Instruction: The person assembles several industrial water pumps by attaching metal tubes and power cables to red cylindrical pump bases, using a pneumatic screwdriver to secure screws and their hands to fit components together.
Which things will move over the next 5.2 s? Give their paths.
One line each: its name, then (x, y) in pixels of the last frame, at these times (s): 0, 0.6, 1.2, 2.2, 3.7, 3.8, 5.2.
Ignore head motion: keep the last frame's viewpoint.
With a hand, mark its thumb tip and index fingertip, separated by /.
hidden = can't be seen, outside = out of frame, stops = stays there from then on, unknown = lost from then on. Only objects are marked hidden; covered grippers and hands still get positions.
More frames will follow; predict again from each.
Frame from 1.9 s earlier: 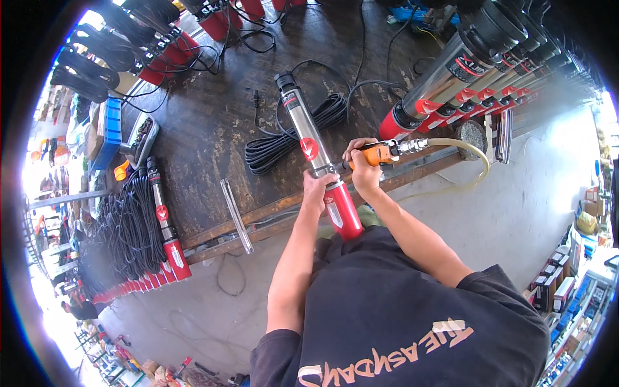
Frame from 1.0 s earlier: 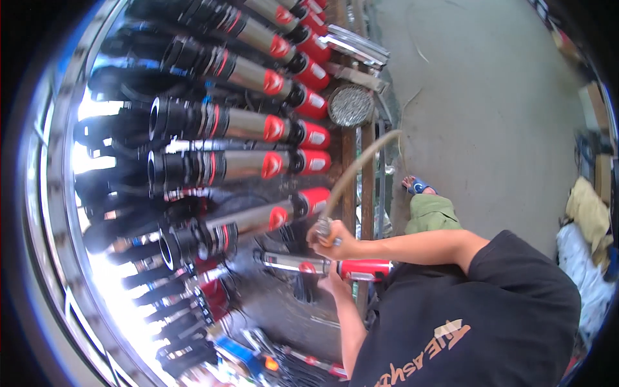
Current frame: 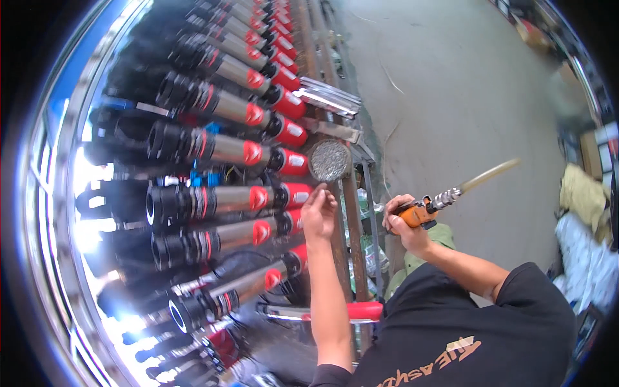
steel water pump with red base: (308, 313) (308, 313) (308, 313) (321, 316) (319, 328) stops
orange pneumatic screwdriver: (414, 214) (339, 295) (336, 316) (322, 290) (329, 291) (307, 310) (261, 313)
left hand: (321, 192)/(323, 186) (327, 313)/(332, 308) (343, 310)/(342, 311) (329, 304)/(337, 304) (312, 295)/(319, 290) (305, 312)/(309, 307) (288, 314)/(285, 309)
right hand: (390, 217)/(393, 208) (325, 301)/(319, 296) (329, 323)/(323, 322) (318, 305)/(313, 301) (315, 297)/(309, 289) (299, 316)/(291, 309) (262, 317)/(256, 319)

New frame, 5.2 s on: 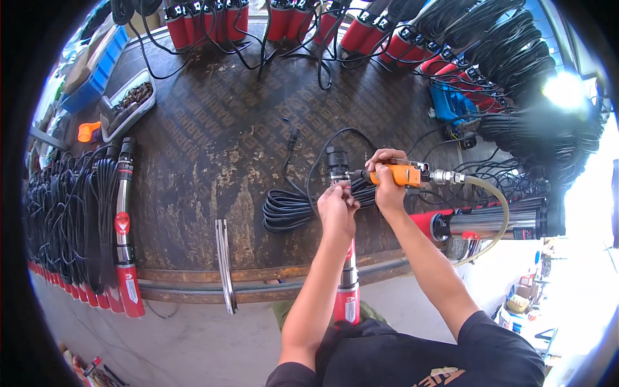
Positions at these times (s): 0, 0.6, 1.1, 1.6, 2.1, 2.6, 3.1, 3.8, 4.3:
steel water pump with red base: (350, 252) (350, 252) (350, 252) (350, 252) (351, 231) (351, 238) (301, 240) (320, 256) (327, 260)
orange pneumatic screwdriver: (399, 175) (395, 160) (425, 189) (402, 169) (391, 159) (396, 166) (396, 257) (407, 255) (407, 255)
left hand: (338, 185)/(344, 181) (323, 181)/(330, 187) (350, 180)/(355, 181) (346, 171)/(351, 171) (346, 203)/(351, 207) (363, 262)/(334, 240) (323, 266)/(284, 250) (315, 270)/(300, 267) (223, 278)/(215, 280)
right hand: (378, 166)/(383, 158) (369, 152)/(373, 146) (404, 175)/(408, 164) (382, 159)/(385, 149) (365, 152)/(371, 147) (374, 151)/(380, 142) (406, 252)/(388, 249) (328, 325)/(325, 317) (343, 312)/(357, 289)

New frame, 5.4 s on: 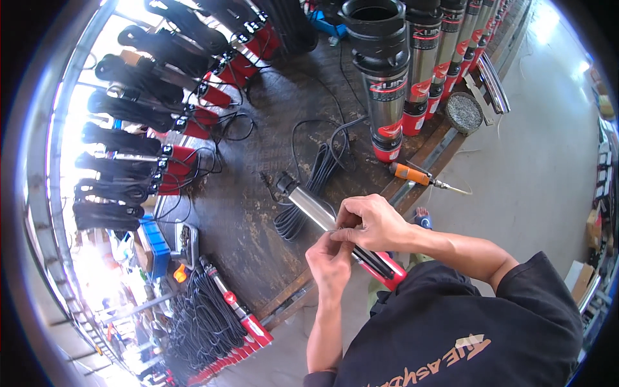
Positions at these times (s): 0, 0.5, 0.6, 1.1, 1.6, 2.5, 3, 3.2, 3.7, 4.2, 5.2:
steel water pump with red base: (331, 224) (331, 224) (331, 224) (331, 224) (331, 224) (331, 224) (331, 224) (331, 224) (335, 232) (341, 234) (334, 236)
long metal cable guard strip: (360, 252) (391, 205) (386, 208) (275, 108) (279, 176) (289, 184) (314, 214) (312, 213) (327, 223) (332, 224) (326, 219)
coiled black power cable: (311, 189) (328, 172) (334, 171) (309, 187) (317, 195) (333, 168) (332, 174) (332, 174) (316, 196) stops
left hand: (349, 234)/(350, 234) (308, 119)/(303, 109) (319, 124)/(310, 116) (265, 145)/(261, 137) (285, 167)/(290, 165) (275, 168)/(282, 172) (275, 167)/(281, 171) (280, 175)/(279, 179) (310, 203)/(297, 210) (309, 195)/(299, 202) (313, 195)/(293, 199)
right hand: (338, 234)/(344, 223) (396, 235)/(405, 232) (394, 232)/(400, 229) (271, 108)/(271, 114) (298, 195)/(304, 185) (306, 197)/(308, 183) (331, 226)/(328, 208) (329, 226)/(322, 207) (416, 159)/(417, 158) (472, 104)/(471, 101) (289, 194)/(286, 190)

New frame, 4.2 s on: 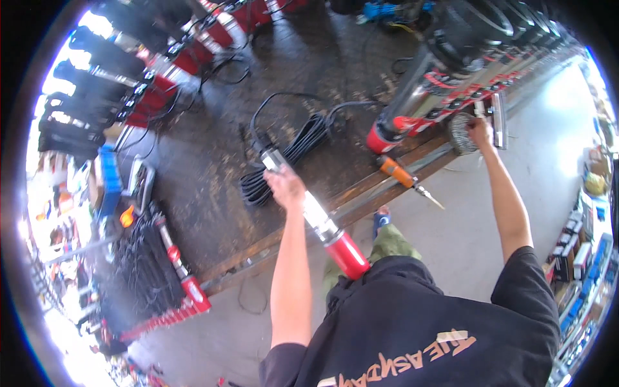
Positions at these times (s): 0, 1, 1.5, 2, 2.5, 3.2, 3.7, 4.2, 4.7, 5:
steel water pump with red base: (311, 211) (306, 212) (304, 213) (305, 208) (309, 210) (309, 209) (304, 206) stops
orange pneumatic screwdriver: (398, 173) (398, 173) (398, 173) (398, 173) (392, 166) (378, 181) (266, 143) (263, 127) (265, 125) (260, 130)
long metal cable guard strip: (303, 198) (306, 188) (304, 190) (302, 190) (305, 192) (304, 192) (302, 186) stops
right hand: (474, 129)/(474, 126) (268, 154)/(265, 149) (275, 145)/(277, 139) (279, 147)/(283, 143) (401, 154)/(388, 158) (383, 169)/(365, 171) (275, 129)/(274, 107) (270, 121)/(270, 113) (271, 123)/(272, 112) (267, 127)/(267, 119)

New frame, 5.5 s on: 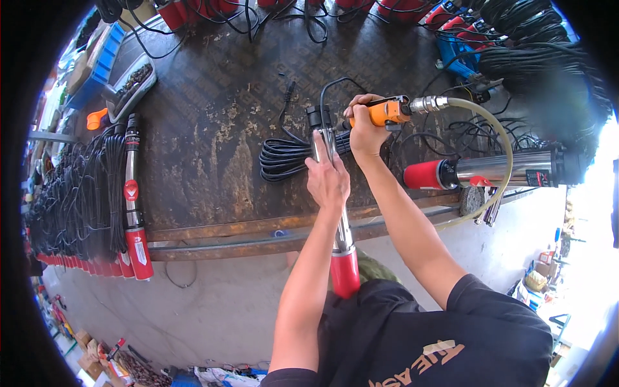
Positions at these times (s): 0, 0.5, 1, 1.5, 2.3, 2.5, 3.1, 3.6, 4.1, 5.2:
steel water pump with red base: (339, 206) (342, 208) (341, 209) (342, 208) (344, 206) (345, 207) (345, 207) (350, 214) (341, 211) (341, 211)
orange pneumatic screwdriver: (384, 113) (387, 114) (391, 110) (379, 118) (376, 112) (380, 111) (384, 111) (406, 116) (472, 303) (522, 301)
left hand: (336, 156)/(313, 134) (336, 156)/(314, 134) (335, 155)/(314, 133) (340, 156)/(320, 134) (345, 153)/(311, 145) (346, 153)/(312, 144) (344, 153)/(314, 145) (343, 153)/(315, 145) (463, 218)/(464, 215) (462, 219)/(461, 226)
right hand: (354, 105)/(362, 100) (352, 106)/(356, 103) (357, 100)/(363, 90) (350, 104)/(353, 99) (351, 103)/(354, 96) (352, 100)/(357, 94) (352, 102)/(354, 99) (340, 102)/(345, 98) (435, 290)/(441, 288) (485, 275)/(491, 274)

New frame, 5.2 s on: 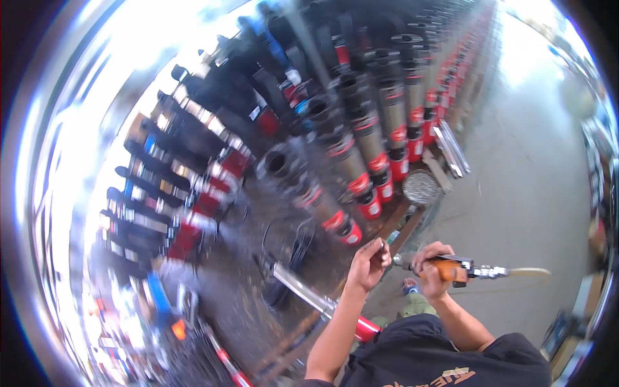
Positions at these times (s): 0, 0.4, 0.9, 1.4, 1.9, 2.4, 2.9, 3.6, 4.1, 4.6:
orange pneumatic screwdriver: (445, 269) (382, 289) (351, 318) (344, 290) (345, 291) (359, 290) (347, 291) (338, 287) (339, 292) (331, 291)
left hand: (376, 241)/(383, 245) (331, 297)/(339, 291) (333, 312)/(340, 315) (334, 313)/(336, 307) (324, 328)/(327, 322) (337, 312)/(341, 310) (338, 306)/(341, 303) (329, 320)/(330, 320) (346, 304)/(329, 312) (342, 302)/(332, 312)
right hand: (426, 263)/(431, 256) (362, 290)/(360, 279) (333, 323)/(331, 316) (331, 296)/(328, 289) (329, 297)/(327, 292) (345, 296)/(341, 287) (334, 297)/(331, 290) (324, 293)/(322, 288) (324, 303)/(322, 299) (322, 304)/(319, 302)

